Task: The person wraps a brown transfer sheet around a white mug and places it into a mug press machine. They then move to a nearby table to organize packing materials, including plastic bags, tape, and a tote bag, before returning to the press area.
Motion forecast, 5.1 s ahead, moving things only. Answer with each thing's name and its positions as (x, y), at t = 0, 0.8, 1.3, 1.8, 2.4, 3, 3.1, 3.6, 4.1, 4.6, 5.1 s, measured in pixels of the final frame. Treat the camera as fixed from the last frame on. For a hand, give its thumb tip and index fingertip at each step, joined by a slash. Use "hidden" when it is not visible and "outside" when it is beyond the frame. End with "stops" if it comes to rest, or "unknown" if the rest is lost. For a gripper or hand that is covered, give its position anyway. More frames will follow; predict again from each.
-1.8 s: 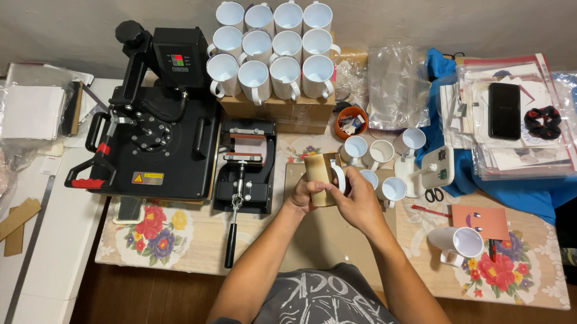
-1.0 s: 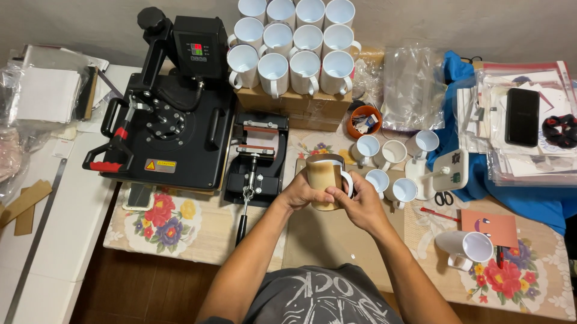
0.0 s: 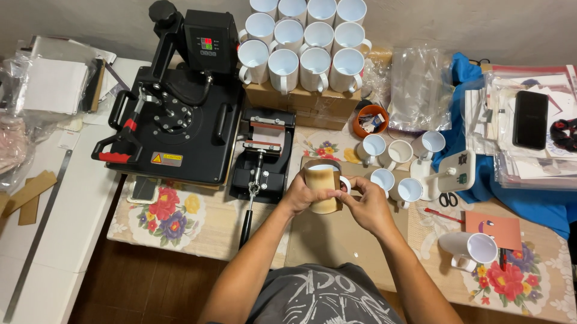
white mug wrapped in brown transfer sheet: (324, 186) (324, 186) (333, 178) (330, 183) (323, 187) (317, 187) (318, 185) (312, 155) (305, 149) (302, 152) (300, 150)
mug press lever with black grip: (246, 228) (246, 228) (246, 228) (246, 228) (246, 228) (246, 228) (244, 232) (252, 220) stops
left hand: (346, 197)/(335, 171) (339, 212)/(333, 168) (337, 210)/(318, 168) (239, 100)/(213, 74) (239, 83)/(221, 53) (253, 192)/(245, 184) (257, 211)/(252, 208) (260, 211)/(258, 219) (266, 218)/(261, 225) (272, 216)/(263, 219) (270, 216)/(260, 220)
right hand: (336, 193)/(344, 193) (338, 192)/(346, 193) (337, 187)/(352, 187) (335, 191)/(346, 193) (326, 196)/(338, 201) (318, 195)/(332, 195) (319, 191)/(333, 187) (318, 163)/(323, 158) (318, 157)/(316, 151) (315, 159)/(313, 153) (314, 153)/(309, 148)

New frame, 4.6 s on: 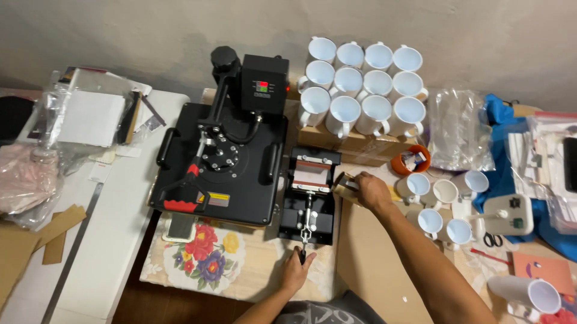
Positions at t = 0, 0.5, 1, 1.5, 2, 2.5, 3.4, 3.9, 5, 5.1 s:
white mug wrapped in brown transfer sheet: (347, 187) (345, 185) (339, 178) (338, 179) (334, 180) (331, 179) (328, 178) (326, 177) (310, 175) (307, 175)
right hand: (361, 195)/(359, 188) (359, 189)/(353, 183) (355, 187)/(346, 180) (355, 185)/(346, 179) (352, 183)/(342, 178) (347, 183)/(340, 178) (339, 183)/(336, 179) (339, 184)/(333, 178) (312, 180)/(316, 174) (308, 180)/(314, 174)

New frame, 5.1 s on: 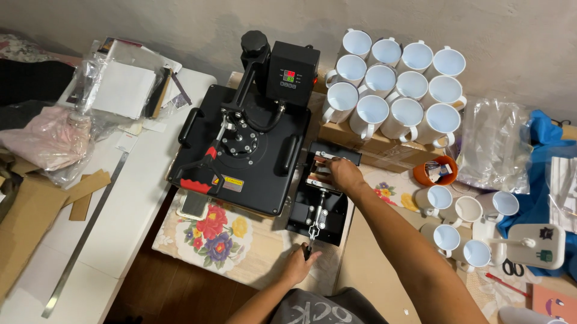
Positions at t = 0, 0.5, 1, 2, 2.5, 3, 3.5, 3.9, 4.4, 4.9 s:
mug press lever with black grip: (307, 252) (306, 254) (311, 257) (331, 183) (330, 181) (327, 188) (330, 177) (328, 177) (325, 178) (320, 175)
left hand: (320, 252)/(311, 253) (319, 255)/(309, 253) (318, 268)/(314, 251) (340, 177)/(335, 175) (341, 171)/(331, 171) (342, 131)/(333, 140) (338, 165)/(334, 182) (335, 165)/(334, 175) (330, 168)/(330, 175) (327, 162)/(322, 175)
right hand: (322, 176)/(329, 170) (333, 171)/(325, 165) (345, 170)/(352, 158) (344, 271)/(346, 266) (344, 285)/(349, 282) (345, 281)/(349, 280) (345, 253)/(350, 250) (332, 238)/(335, 209) (341, 256)/(359, 222) (403, 307)/(415, 297)

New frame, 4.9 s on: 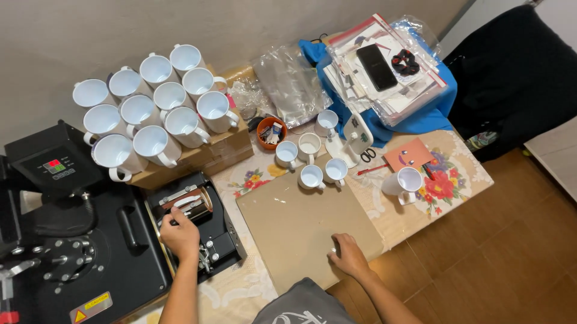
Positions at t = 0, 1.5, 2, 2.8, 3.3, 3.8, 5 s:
mug press lever with black grip: (175, 224) (180, 231) (183, 220) (179, 216) (165, 227) (165, 231) (167, 225)
flat pack of clear plastic bags: (291, 85) (291, 85) (291, 85) (291, 85) (285, 76) (282, 65) (288, 84)
left hand: (172, 207)/(181, 219) (179, 210)/(186, 215) (186, 199)/(193, 203) (176, 203)/(183, 208) (160, 214)/(169, 226) (159, 218)/(167, 230) (160, 212)/(166, 221)

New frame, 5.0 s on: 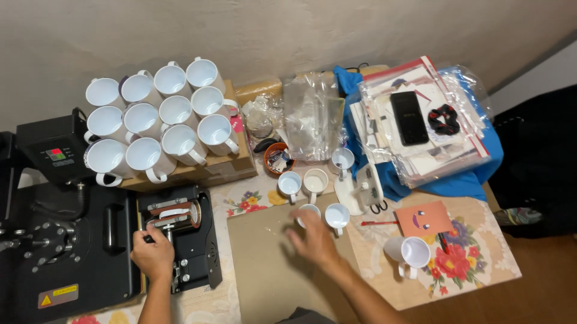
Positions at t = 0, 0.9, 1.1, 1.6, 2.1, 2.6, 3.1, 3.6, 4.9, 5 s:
mug press lever with black grip: (150, 240) (167, 244) (167, 244) (167, 244) hidden hidden hidden hidden hidden hidden
left hand: (148, 225)/(152, 235) outside outside outside outside outside outside outside outside outside
right hand: (290, 232)/(291, 216) outside outside outside outside outside outside outside outside outside

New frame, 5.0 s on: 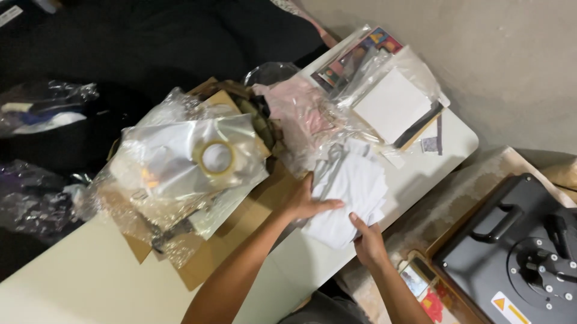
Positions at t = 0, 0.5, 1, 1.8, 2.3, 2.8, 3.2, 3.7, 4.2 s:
stack of folded white fabric: (345, 192) (353, 111) (315, 123) stops
bundle of white paper, notebook and plastic sleeves: (393, 105) (393, 105) (393, 105) (393, 105) (395, 104) (395, 106) (414, 121) (446, 146) (423, 88)
left hand: (341, 203)/(312, 170) (357, 116)/(334, 103) (308, 124)/(294, 112) (308, 164)/(304, 142) (363, 99)/(344, 79) (378, 87)/(349, 76) (393, 114)/(377, 94) (425, 153)/(420, 158) (382, 90)/(354, 76)
right hand: (351, 214)/(353, 198) (356, 119)/(358, 123) (312, 123)/(323, 132) (380, 140)/(396, 147) (407, 114)/(424, 134) (404, 114)/(420, 130) (422, 134)/(423, 134) (418, 148)/(421, 143) (429, 99)/(450, 97)

